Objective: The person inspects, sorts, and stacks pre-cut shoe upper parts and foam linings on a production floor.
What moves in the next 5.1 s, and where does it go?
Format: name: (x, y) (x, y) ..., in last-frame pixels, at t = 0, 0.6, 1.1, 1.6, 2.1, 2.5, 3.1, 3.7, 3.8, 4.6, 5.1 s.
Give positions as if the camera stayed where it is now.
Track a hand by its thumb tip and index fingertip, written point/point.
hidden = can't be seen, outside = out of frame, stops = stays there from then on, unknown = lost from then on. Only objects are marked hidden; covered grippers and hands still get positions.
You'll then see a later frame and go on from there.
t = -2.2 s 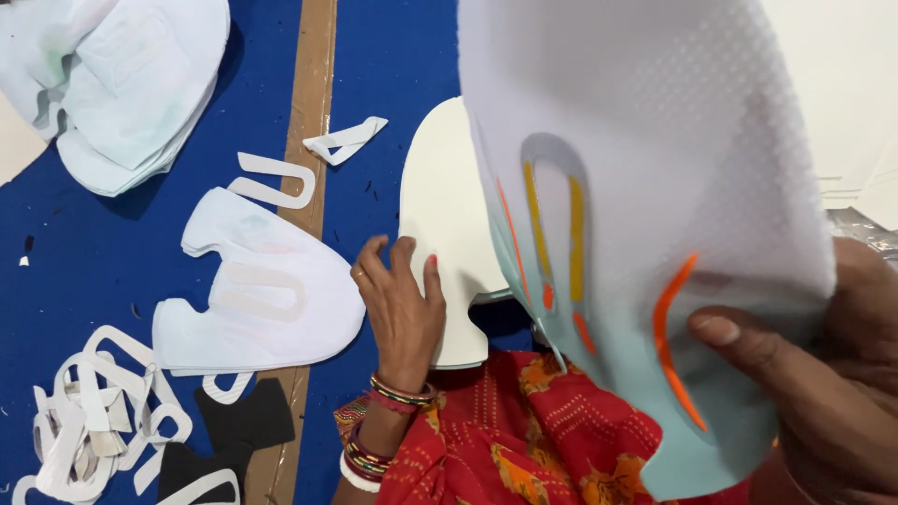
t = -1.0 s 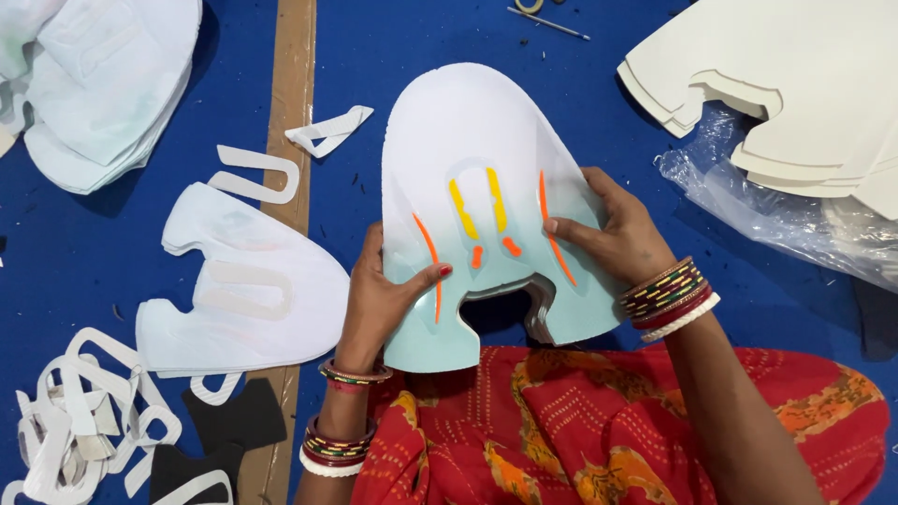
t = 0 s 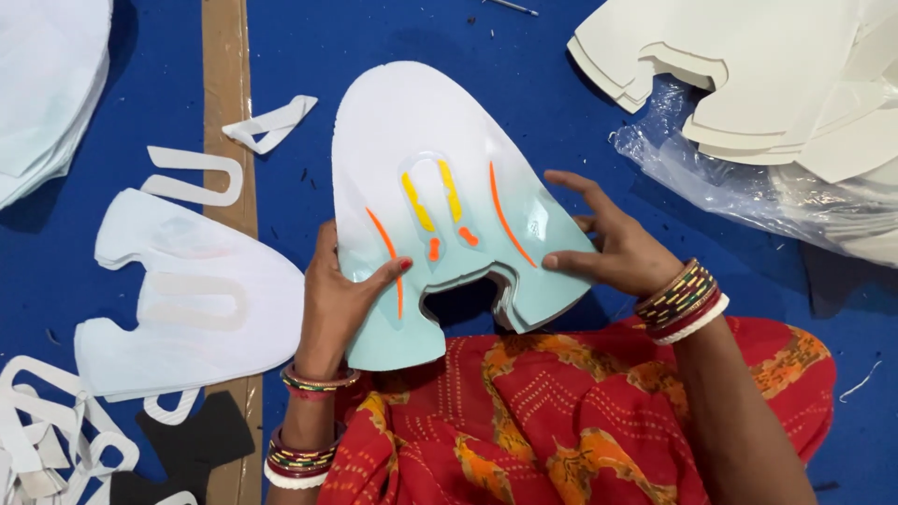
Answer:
cream foam lining piece: (744, 49) (744, 49) (744, 49) (744, 49) (744, 49) (744, 49) (744, 49) (744, 49) (744, 49) (711, 12) outside
left hand: (410, 264)/(362, 231) (409, 265)/(360, 231) (403, 275)/(334, 209) (402, 324)/(389, 293) (404, 320)/(387, 295) (411, 249)/(391, 209) (456, 263)/(362, 193) (454, 268)/(369, 196) (457, 263)/(370, 195) (461, 266)/(374, 197) (416, 250)/(363, 193)
right hand: (541, 264)/(547, 185) (534, 268)/(543, 239) (434, 232)/(428, 167) (427, 272)/(432, 164) (424, 270)/(430, 165) (427, 233)/(423, 164) (349, 205)/(324, 152) (663, 85)/(722, 64) (702, 94)/(781, 66) (667, 112)/(732, 104) (739, 28)/outside

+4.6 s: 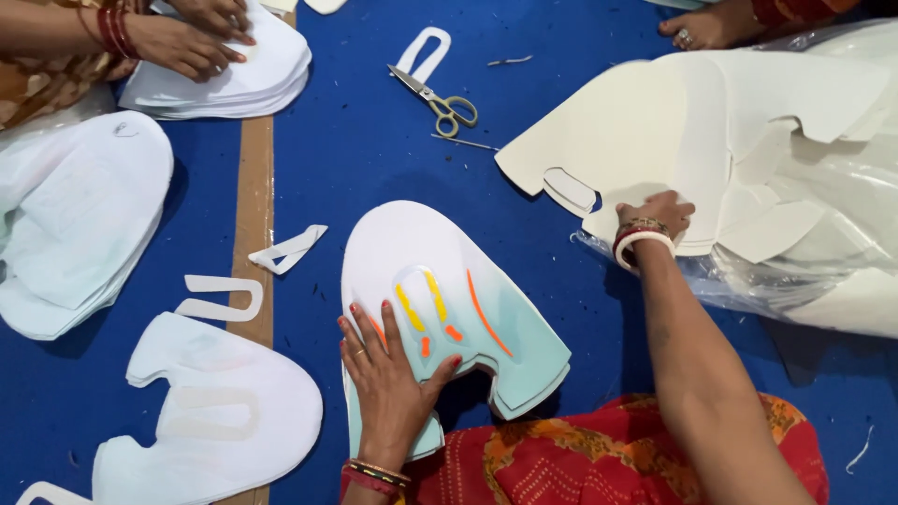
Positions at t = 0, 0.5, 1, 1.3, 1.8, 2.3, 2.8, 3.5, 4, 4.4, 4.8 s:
cream foam lining piece: (624, 143) (602, 141) (427, 282) (461, 282) stops
white and mint shoe upper with orange and yellow stripes: (215, 412) (215, 412) (215, 412) (215, 412) (215, 412) (225, 389) (229, 390) (232, 379) outside outside (158, 225)
left hand: (458, 357)/(379, 302) (416, 345)/(369, 300) (333, 395)/(352, 372) (317, 414)/(306, 408) (318, 423)/(309, 416) (318, 416)/(313, 416) (255, 418)/(250, 421) (192, 394)/(189, 398) outside unknown
right hand: (624, 208)/(676, 197) (637, 158)/(652, 132) (530, 303)/(532, 264) (532, 303)/(543, 271) outside (334, 485)/(332, 459) (354, 458)/(307, 424) (289, 443)/(263, 424) (329, 446)/(308, 424) (289, 460)/(255, 443) (295, 449)/(338, 330)

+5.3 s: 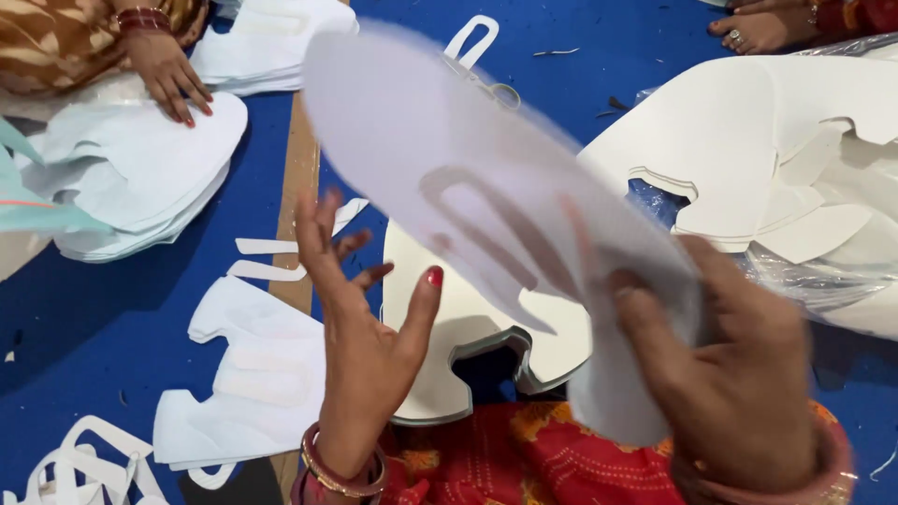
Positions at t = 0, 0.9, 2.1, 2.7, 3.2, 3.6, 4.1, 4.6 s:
white and mint shoe upper with orange and yellow stripes: (505, 217) (482, 259) (469, 269) (470, 272) (466, 268) stops
left hand: (440, 286)/(322, 205) (419, 336)/(420, 309) (442, 322)/(413, 287) (445, 322)/(412, 289) (440, 321)/(408, 288) (440, 319)/(409, 289) (435, 318)/(410, 288) (418, 367)/(404, 325)
right hand: (619, 291)/(625, 249) (580, 305)/(551, 263) (535, 279)/(545, 257) (534, 283)/(551, 259) (546, 327)/(554, 251) (548, 332)/(559, 291) (528, 274)/(542, 241) (427, 302)/(429, 236)

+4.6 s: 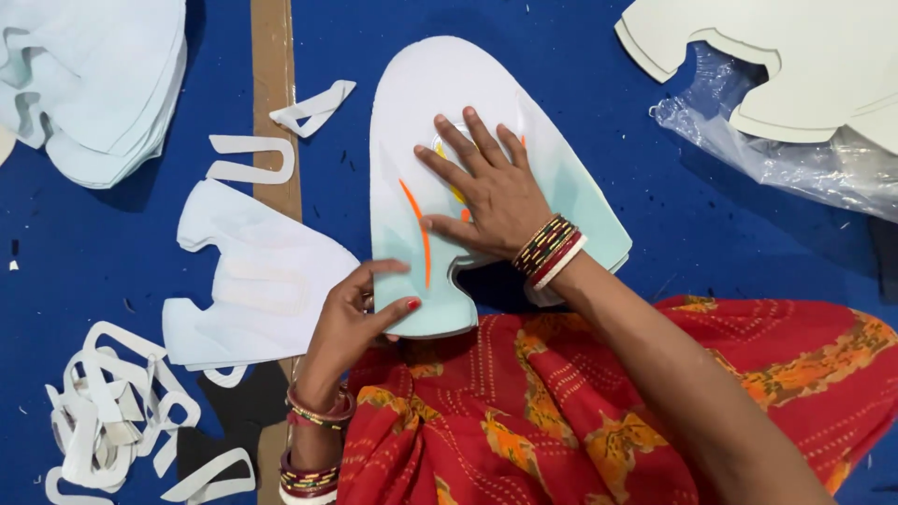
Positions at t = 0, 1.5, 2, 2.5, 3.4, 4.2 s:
white and mint shoe upper with orange and yellow stripes: (463, 180) (486, 200) (486, 200) (486, 200) hidden hidden
cream foam lining piece: (772, 39) (772, 39) (772, 39) (744, 38) (475, 222) (507, 203)
white and mint shoe upper with orange and yellow stripes: (262, 285) (262, 285) (262, 285) (262, 285) (262, 285) (232, 343)
right hand: (420, 228)/(420, 148) (457, 205)/(443, 155) (548, 12)/(568, 7) (774, 94)/(832, 75) (547, 245)/(573, 196) (347, 465)/(348, 453)

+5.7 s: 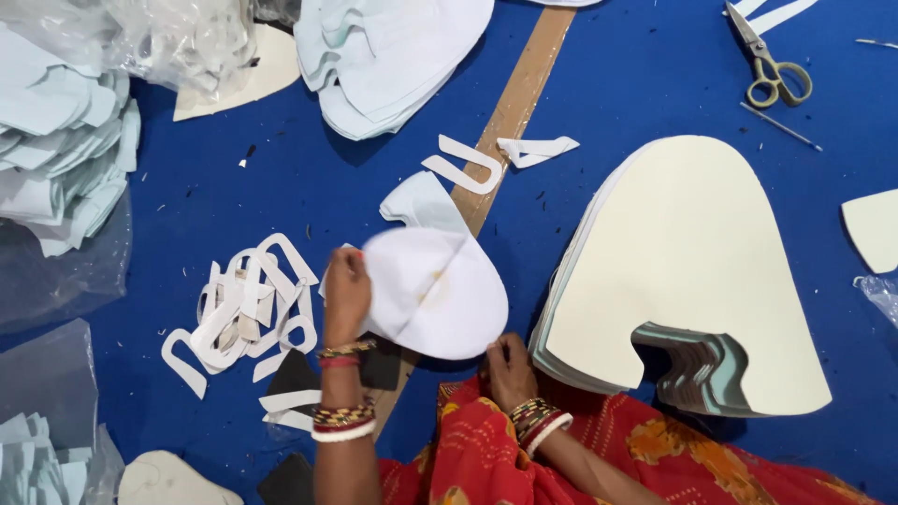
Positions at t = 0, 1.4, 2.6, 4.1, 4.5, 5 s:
white and mint shoe upper with orange and yellow stripes: (414, 274) outside (773, 283) (712, 282) (706, 279) (701, 275)
left hand: (360, 252)/(361, 254) outside (629, 309)/(626, 278) (624, 318)/(596, 276) stops
right hand: (490, 341)/(491, 351) (456, 330)/(448, 319) (871, 352)/outside (798, 391)/(841, 298) (799, 390)/(801, 322) (778, 380)/(795, 332)

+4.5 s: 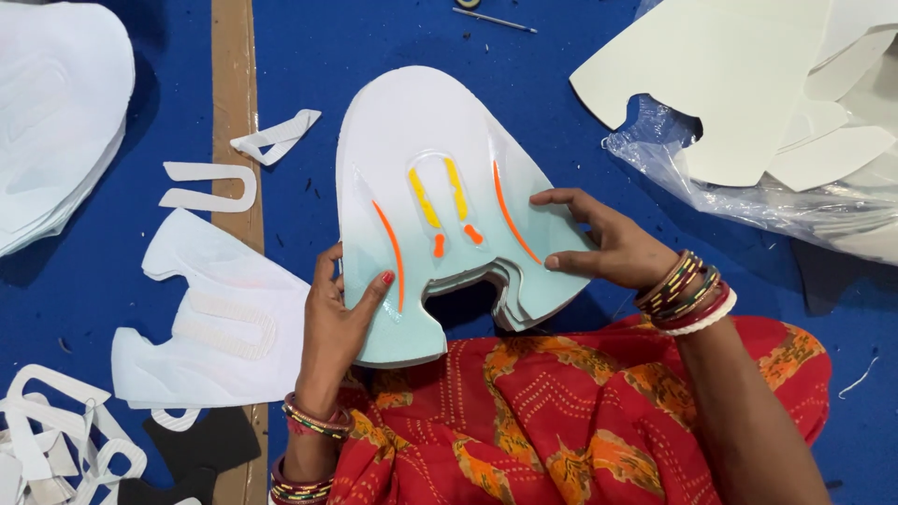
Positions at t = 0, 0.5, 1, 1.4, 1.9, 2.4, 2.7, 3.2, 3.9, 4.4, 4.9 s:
cream foam lining piece: (716, 73) (716, 73) (716, 73) (716, 73) (716, 73) (716, 73) (716, 73) (697, 44) (723, 1) (421, 215) (382, 216)
left hand: (391, 277)/(355, 247) (390, 275)/(355, 246) (386, 276)/(353, 247) (398, 314)/(379, 272) (385, 308)/(355, 310) (459, 237)/(414, 177) (460, 264)/(403, 200) (460, 281)/(406, 206) (389, 224)/(362, 169) (336, 258)/(335, 232) (330, 261)/(318, 243)
right hand: (547, 266)/(533, 203) (535, 264)/(532, 214) (538, 226)/(543, 168) (440, 213)/(440, 154) (438, 211)/(439, 152) (475, 173)/(511, 120) (372, 195)/(344, 148) (585, 50)/(628, 24) (762, 69)/(818, 13) (525, 185)/(539, 150) (528, 182)/(545, 156)

